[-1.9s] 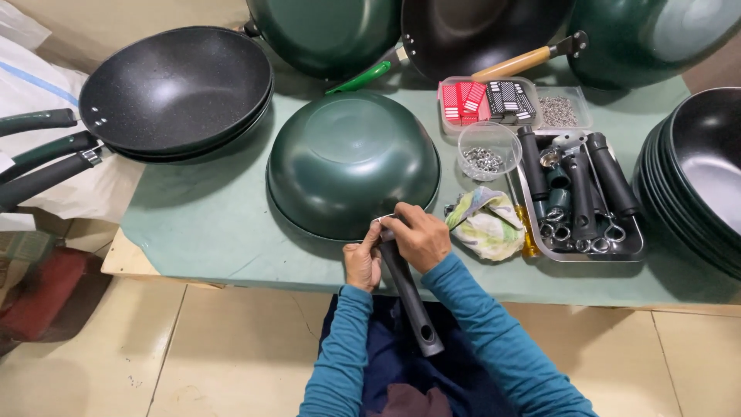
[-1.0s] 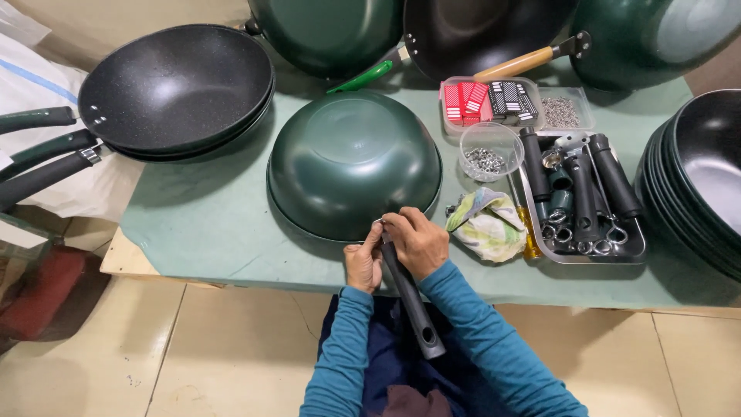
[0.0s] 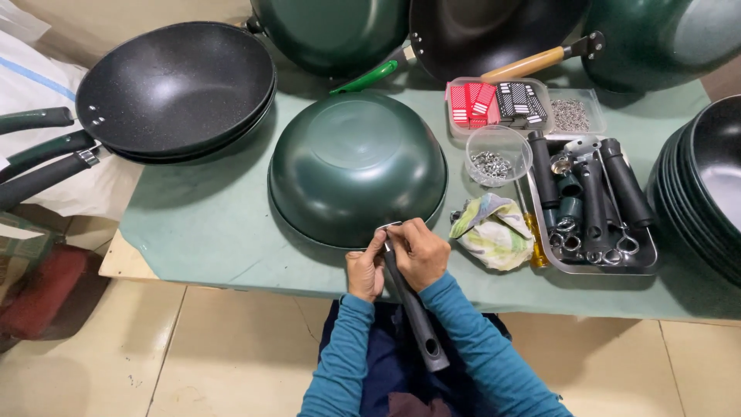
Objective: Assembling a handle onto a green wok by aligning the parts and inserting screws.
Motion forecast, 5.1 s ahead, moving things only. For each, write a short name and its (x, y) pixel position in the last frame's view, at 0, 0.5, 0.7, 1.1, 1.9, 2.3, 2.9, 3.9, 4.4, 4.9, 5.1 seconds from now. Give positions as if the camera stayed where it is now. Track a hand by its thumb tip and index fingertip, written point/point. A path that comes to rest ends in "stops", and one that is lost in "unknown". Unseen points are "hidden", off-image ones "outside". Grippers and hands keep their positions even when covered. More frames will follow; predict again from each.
left hand: (384, 237)/(377, 227) (383, 238)/(377, 229) (384, 237)/(378, 229) (384, 239)/(381, 234) (378, 247)/(374, 254) (381, 240)/(374, 250) (378, 241)/(373, 251) (381, 264)/(357, 252) (463, 187)/(473, 182) (486, 147)/(487, 156) (488, 142)/(487, 152)
right hand: (389, 229)/(390, 233) (391, 231)/(390, 231) (390, 230)/(391, 233) (387, 248)/(388, 230) (395, 249)/(398, 224) (389, 233)/(392, 233) (387, 231)/(393, 231) (389, 231)/(394, 234) (491, 176)/(491, 176) (503, 156)/(505, 160) (498, 157)/(501, 161)

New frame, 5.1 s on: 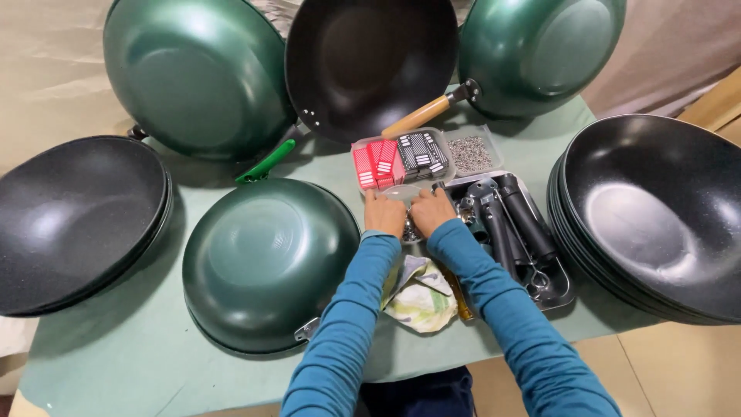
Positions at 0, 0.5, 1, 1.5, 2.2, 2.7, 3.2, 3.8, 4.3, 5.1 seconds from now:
green wok: (271, 265) (271, 265) (271, 265) (271, 265) (271, 265) (271, 265) (271, 265) (266, 263) (262, 267) (248, 260)
black wok handle with metal bracket: (358, 403) (358, 403) (358, 403) (358, 403) (358, 403) (358, 403) (358, 403) (341, 389) (336, 407) (313, 411)
small silver screw: hidden hidden hidden (417, 213) (374, 277) (334, 309) (331, 321) (329, 337) (339, 346) hidden
left hand: (394, 208)/(396, 216) (394, 212)/(395, 217) (401, 220)/(399, 221) (417, 218)/(416, 213) (375, 283)/(372, 270) (332, 322)/(327, 303) (281, 374)/(279, 358) (305, 342)/(296, 338) (293, 339)/(294, 329) (269, 324)/(268, 308)
right hand: (413, 211)/(417, 216) (411, 213)/(413, 218) (409, 221)/(412, 219) (419, 213)/(417, 207) (383, 282)/(375, 270) (340, 312)/(341, 302) (335, 326)/(333, 318) (336, 340)/(330, 329) (343, 347)/(336, 334) (308, 319)/(309, 307)

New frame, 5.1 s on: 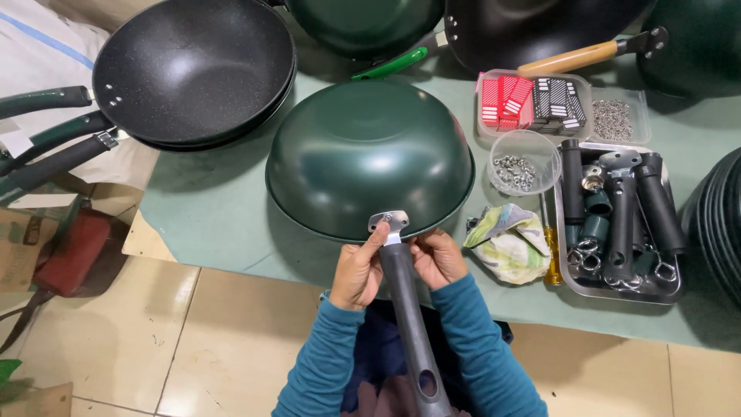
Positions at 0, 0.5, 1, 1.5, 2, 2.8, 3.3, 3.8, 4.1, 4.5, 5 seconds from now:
black wok handle with metal bracket: (409, 315) (409, 314) (407, 316) (409, 315) (408, 316) (408, 308) (414, 308) (413, 307) (413, 306) (413, 302) (410, 300)
left hand: (387, 226)/(387, 212) (394, 228)/(392, 212) (387, 231)/(382, 216) (395, 238)/(391, 224) (395, 238)/(391, 224) (397, 238)/(397, 228) (402, 242)/(403, 231) (400, 242)/(400, 228) (399, 244)/(398, 229) (397, 241)/(395, 227) (395, 238)/(393, 225)
right hand: (411, 235)/(415, 225) (405, 236)/(405, 222) (395, 233)/(392, 218) (397, 230)/(389, 211) (403, 231)/(397, 221) (436, 219)/(419, 239) (442, 233)/(424, 245) (451, 257)/(430, 249) (436, 242)/(420, 230) (416, 243)/(413, 231) (404, 237)/(406, 230)

